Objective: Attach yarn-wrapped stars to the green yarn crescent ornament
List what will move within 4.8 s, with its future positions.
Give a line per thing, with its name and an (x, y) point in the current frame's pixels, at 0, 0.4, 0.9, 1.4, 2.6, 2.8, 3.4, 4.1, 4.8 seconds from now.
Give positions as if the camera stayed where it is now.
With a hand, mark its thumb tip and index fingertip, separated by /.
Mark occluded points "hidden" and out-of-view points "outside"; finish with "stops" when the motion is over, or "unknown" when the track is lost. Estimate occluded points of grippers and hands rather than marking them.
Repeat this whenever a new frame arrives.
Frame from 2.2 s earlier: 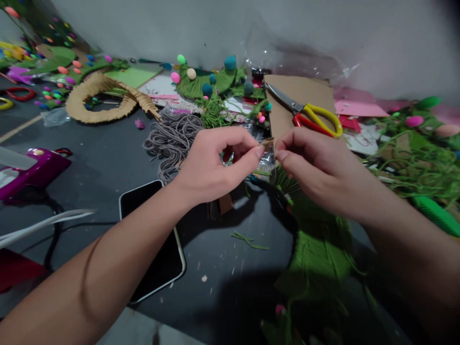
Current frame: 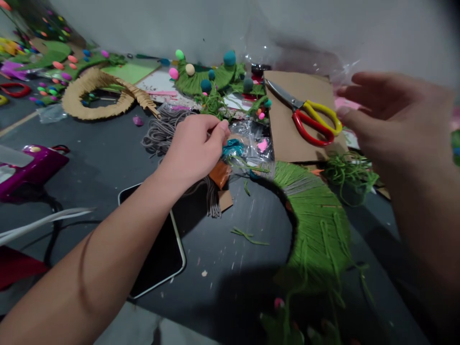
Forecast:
left hand: (230, 126)/(226, 144) (233, 164)/(245, 157) (243, 168)/(248, 161) (243, 168)/(247, 161) (245, 168)/(248, 168) (250, 170)/(249, 169) (250, 170)/(251, 170) (252, 172)/(252, 167) (252, 169)/(251, 171)
right hand: (329, 108)/(338, 94) (290, 142)/(285, 140) (257, 159)/(257, 162) (255, 157)/(260, 164) (254, 159)/(257, 166) (252, 158)/(257, 166) (253, 156)/(257, 164) (258, 148)/(258, 160) (301, 144)/(294, 147)

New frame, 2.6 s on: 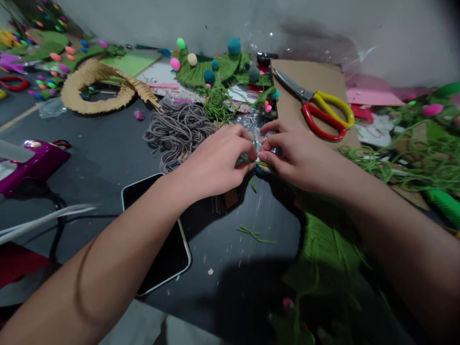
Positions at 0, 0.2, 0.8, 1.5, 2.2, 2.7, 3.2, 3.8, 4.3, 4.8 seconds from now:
left hand: (251, 164)/(254, 163) (256, 166)/(256, 165) (257, 166)/(258, 166) (259, 168)/(259, 163) (259, 164)/(258, 167) (250, 146)/(251, 151) (254, 144)/(255, 148) (256, 148)/(255, 151) (252, 165)/(255, 158) (248, 165)/(252, 163)
right hand: (261, 154)/(263, 161) (259, 153)/(264, 161) (260, 151)/(264, 160) (266, 142)/(265, 155) (313, 138)/(304, 142) (373, 170)/(371, 160) (380, 166)/(384, 158) (375, 184)/(376, 194) (288, 181)/(292, 176) (313, 156)/(316, 161)

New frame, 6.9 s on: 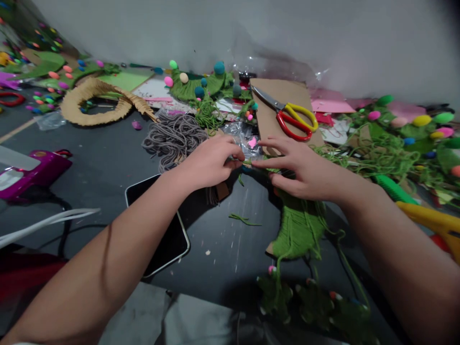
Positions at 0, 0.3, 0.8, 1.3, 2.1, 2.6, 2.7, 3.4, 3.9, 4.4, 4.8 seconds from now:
left hand: (235, 162)/(242, 164) (233, 162)/(240, 164) (232, 162)/(239, 166) (233, 163)/(239, 166) (245, 167)/(244, 163) (244, 166)/(244, 164) stops
right hand: (271, 176)/(250, 167) (272, 172)/(251, 160) (269, 176)/(249, 167) (269, 177)/(249, 168) (268, 169)/(250, 165) (268, 168)/(253, 165) (267, 166)/(255, 162) (262, 167)/(250, 160) (260, 175)/(244, 166) (259, 176)/(244, 167) (259, 177)/(247, 154)

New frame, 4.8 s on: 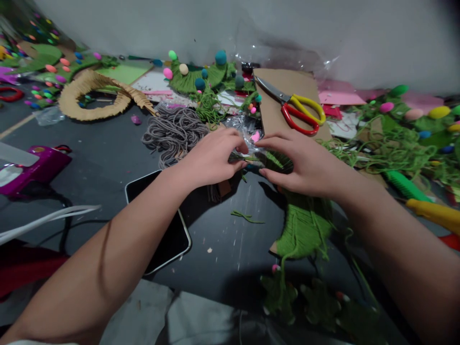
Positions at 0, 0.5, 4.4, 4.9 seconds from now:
green yarn star with white tips: (358, 320) (358, 320) hidden (250, 180)
left hand: (244, 163)/(245, 156) (246, 169)/(245, 153) (223, 101)/(257, 118) (253, 182)/(278, 159)

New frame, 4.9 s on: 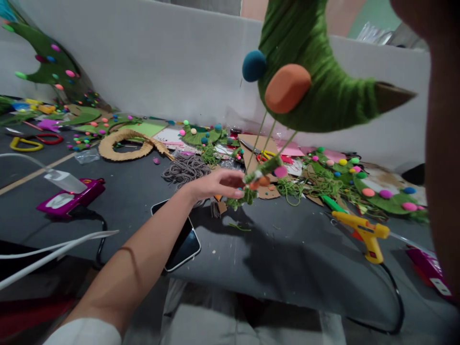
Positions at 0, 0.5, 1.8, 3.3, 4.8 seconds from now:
green yarn crescent ornament: hidden hidden (264, 198) (254, 177) (256, 174)
green yarn star with pom-poms: hidden (250, 245) (252, 222) stops
green yarn star with white tips: (241, 197) (237, 249) (236, 235) stops
left hand: (243, 196)/(254, 186) (238, 246)/(268, 240) (249, 197)/(247, 191) (241, 180)/(240, 172) (246, 170)/(245, 171)

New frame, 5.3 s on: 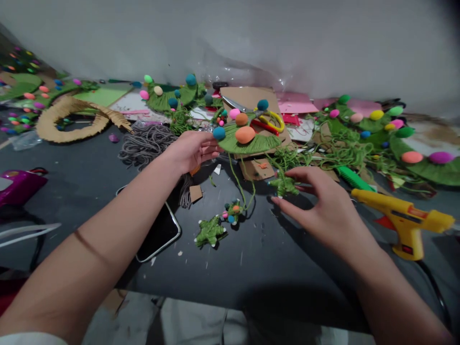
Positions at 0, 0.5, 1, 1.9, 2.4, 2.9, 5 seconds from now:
green yarn crescent ornament: (234, 137) (234, 150) (240, 140) (241, 142) (242, 147) (242, 147) (238, 150)
green yarn star with pom-poms: (284, 184) (288, 168) (283, 185) (259, 191) (268, 196) (268, 198) (271, 199)
yellow hot glue gun: (404, 218) (404, 218) (404, 218) (404, 218) (404, 218) (404, 218) (377, 203)
left hand: (222, 136)/(218, 138) (223, 147)/(222, 142) (221, 141)/(221, 140) (223, 141)/(222, 143) (224, 143)/(224, 145) stops
right hand: (278, 196)/(286, 177) (290, 181)/(291, 160) (288, 196)/(278, 177) (265, 206)/(265, 184) (271, 211)/(270, 187) (280, 211)/(281, 203) (349, 215)/(340, 214)

